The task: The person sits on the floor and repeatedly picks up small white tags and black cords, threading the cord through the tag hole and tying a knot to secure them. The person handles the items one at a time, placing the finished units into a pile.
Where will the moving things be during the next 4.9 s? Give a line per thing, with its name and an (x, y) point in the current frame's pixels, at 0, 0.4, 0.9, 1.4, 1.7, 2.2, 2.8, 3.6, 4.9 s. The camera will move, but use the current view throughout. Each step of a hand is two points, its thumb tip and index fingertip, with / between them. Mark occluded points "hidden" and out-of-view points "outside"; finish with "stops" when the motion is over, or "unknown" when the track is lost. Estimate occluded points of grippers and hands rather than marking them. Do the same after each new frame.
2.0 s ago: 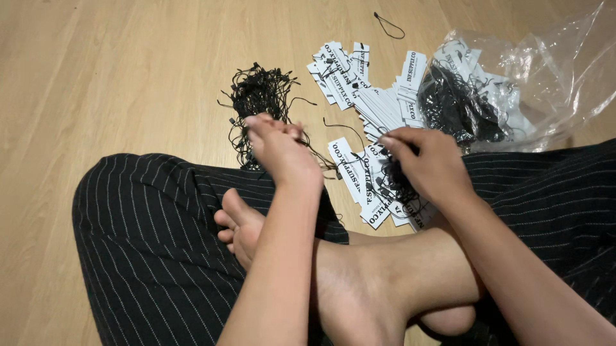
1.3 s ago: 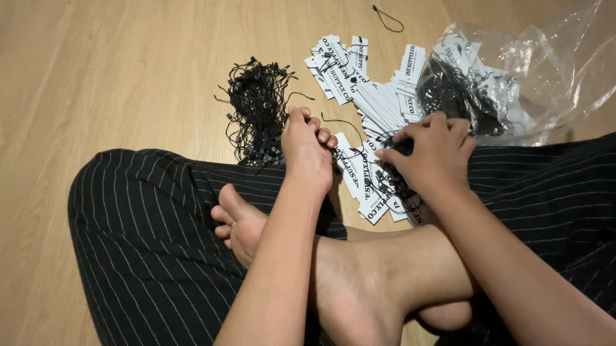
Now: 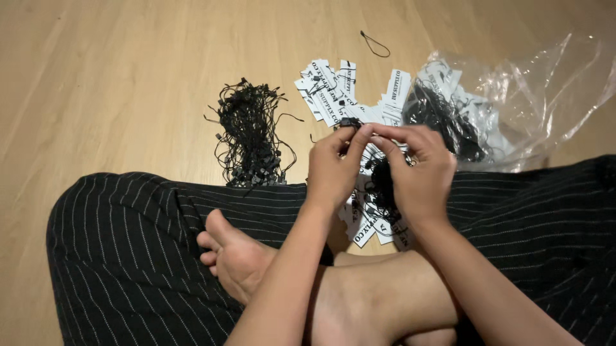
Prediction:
tangled clump of black cords: (382, 187) (383, 184) (369, 193) (368, 198) (369, 194) (377, 191) (375, 196) (367, 189) (370, 191)
small bunch of black cords: (348, 127) (358, 128) (303, 143) (268, 150) (307, 153) (341, 136) (342, 130) (311, 154) (351, 143)
left hand: (370, 128)/(373, 140) (374, 130)/(378, 150) (276, 121)/(293, 127) (235, 140)/(247, 141) (291, 129)/(302, 132) (355, 137)/(352, 161) (352, 129)/(363, 143) (298, 138)/(309, 136) (374, 143)/(367, 152)
right hand: (372, 137)/(374, 131) (375, 132)/(381, 118) (357, 162)/(358, 160) (366, 178)/(367, 177) (345, 165)/(352, 137) (356, 149)/(358, 136) (352, 152)/(353, 145) (356, 183)/(354, 166) (371, 148)/(374, 136)

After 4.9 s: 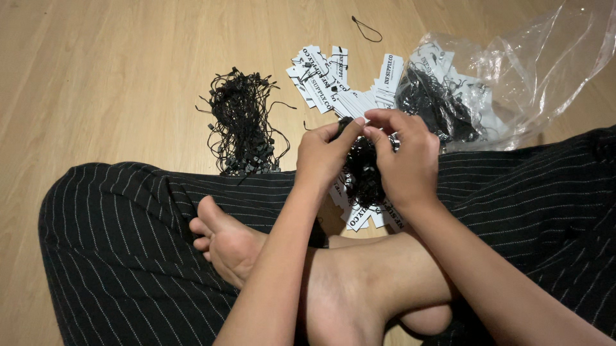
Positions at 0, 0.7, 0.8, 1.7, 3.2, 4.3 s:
small bunch of black cords: (344, 126) (327, 121) (332, 121) (360, 135) (309, 120) (293, 126)
left hand: (366, 125)/(360, 135) (351, 113)/(347, 125) (352, 110)/(355, 128) (362, 104)/(377, 150) (309, 116)/(322, 135) (288, 122)/(303, 125)
right hand: (363, 129)/(365, 117) (349, 134)/(358, 117) (346, 132)/(350, 127) (369, 116)/(362, 115) (342, 177)/(342, 170) (358, 175)/(362, 172)

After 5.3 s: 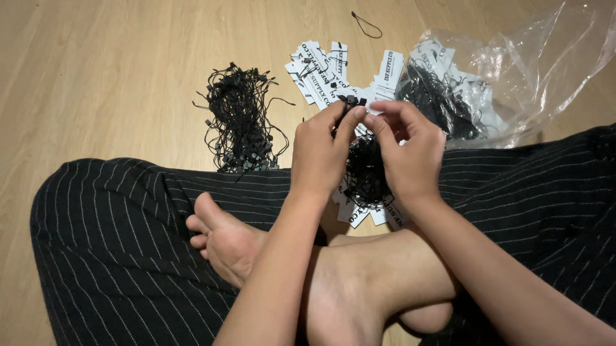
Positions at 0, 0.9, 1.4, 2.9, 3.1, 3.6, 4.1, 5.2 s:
tangled clump of black cords: (366, 171) (360, 171) (357, 168) (358, 184) (353, 182) (353, 164) (353, 178) (365, 179)
small bunch of black cords: (348, 104) (264, 90) (310, 101) (335, 170) (335, 170) (301, 131) (326, 120) (339, 117)
left hand: (358, 109)/(358, 129) (260, 86)/(280, 93) (317, 100)/(331, 110) (346, 130)/(345, 151) (331, 130)/(335, 140) (271, 115)/(285, 111) (318, 82)/(332, 98) (354, 119)/(351, 141)
right hand: (366, 114)/(370, 105) (351, 138)/(363, 114) (377, 107)/(353, 118) (351, 156)/(346, 159) (346, 156)/(338, 153) (333, 147)/(329, 136) (339, 151)/(340, 151) (354, 126)/(353, 131)

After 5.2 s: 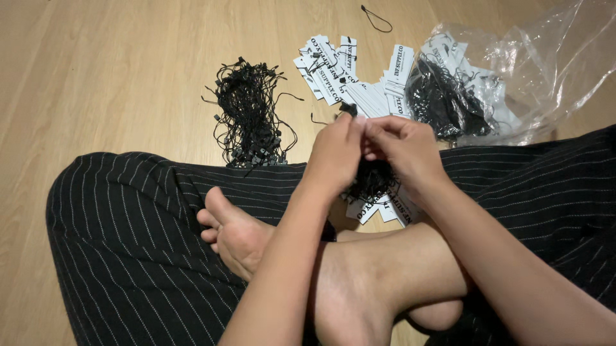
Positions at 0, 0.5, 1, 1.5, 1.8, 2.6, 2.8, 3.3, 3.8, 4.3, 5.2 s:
tangled clump of black cords: (373, 176) (359, 166) (365, 155) (364, 149) (375, 146) (368, 154) (367, 157) (387, 160) (384, 162) (385, 166) (370, 168)
small bunch of black cords: (348, 112) (313, 150) (314, 161) (320, 164) (322, 167) (338, 134) (337, 134) (346, 136) (342, 118) (339, 117) (303, 124)
left hand: (363, 115)/(360, 137) (309, 130)/(323, 127) (315, 155)/(296, 128) (288, 108)/(305, 99) (300, 117)/(317, 113) (367, 126)/(367, 135) (362, 126)/(362, 137) (383, 136)/(373, 149) (377, 128)/(382, 117) (372, 102)/(386, 118) (257, 90)/(284, 90)
right hand: (364, 122)/(362, 127) (352, 144)/(349, 140) (361, 163)/(363, 159) (356, 159)/(359, 157) (359, 183)/(368, 187) (380, 124)/(369, 120) (373, 128)/(364, 125) (403, 104)/(405, 100) (379, 106)/(388, 101) (373, 103)/(381, 96) (359, 156)/(356, 150)

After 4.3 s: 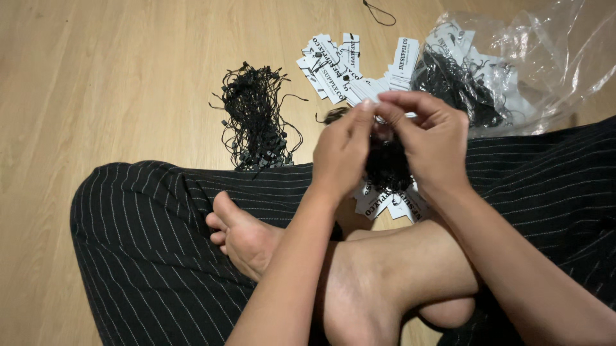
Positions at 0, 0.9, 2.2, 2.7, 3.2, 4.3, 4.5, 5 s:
tangled clump of black cords: (387, 163) (375, 165) (375, 149) (375, 148) (371, 160) (386, 156) (384, 158) (380, 165)
small bunch of black cords: (338, 116) (304, 126) (337, 154) (339, 156) (343, 139) (329, 125) (326, 124) (337, 125)
left hand: (369, 100)/(387, 114) (257, 95)/(284, 93) (324, 103)/(314, 97) (324, 117)/(339, 100) (360, 123)/(365, 118) (366, 123)/(365, 135) (359, 114)/(362, 131) (355, 104)/(362, 116)
right hand: (371, 101)/(380, 93) (363, 154)/(360, 147) (370, 177)/(371, 172) (373, 180)/(377, 180) (373, 130)/(371, 125) (413, 102)/(407, 101) (390, 108)/(429, 72) (359, 118)/(359, 109)

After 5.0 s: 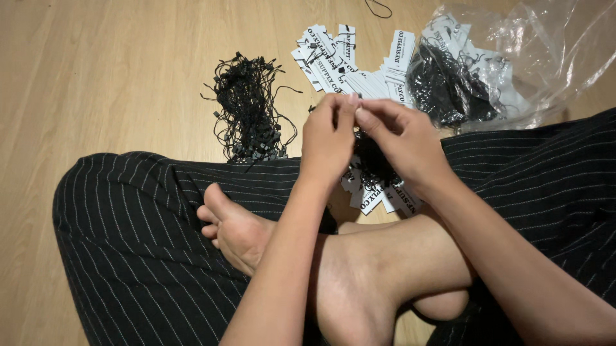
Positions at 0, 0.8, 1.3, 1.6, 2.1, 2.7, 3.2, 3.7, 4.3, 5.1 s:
tangled clump of black cords: (375, 159) (368, 154) (366, 159) (367, 160) (369, 161) (365, 155) (366, 142) (369, 155) (383, 149) (381, 151)
small bunch of black cords: (332, 117) (311, 135) (287, 143) (288, 146) (288, 146) (335, 136) (330, 142) (322, 124) (337, 114) (298, 124)
left hand: (350, 95)/(358, 108) (283, 111)/(278, 102) (229, 137)/(227, 118) (221, 142)/(221, 124) (221, 143)/(218, 124) (324, 84)/(339, 63) (313, 99)/(323, 76) (362, 110)/(364, 125) (363, 107)/(368, 110) (271, 72)/(275, 79)
right hand: (355, 110)/(354, 100) (355, 108)/(353, 115) (342, 134)/(338, 137) (353, 139)/(354, 134) (357, 133)/(372, 143) (359, 142)/(352, 134) (356, 176)/(359, 177) (358, 127)/(358, 124) (377, 98)/(377, 101) (388, 100)/(392, 114)

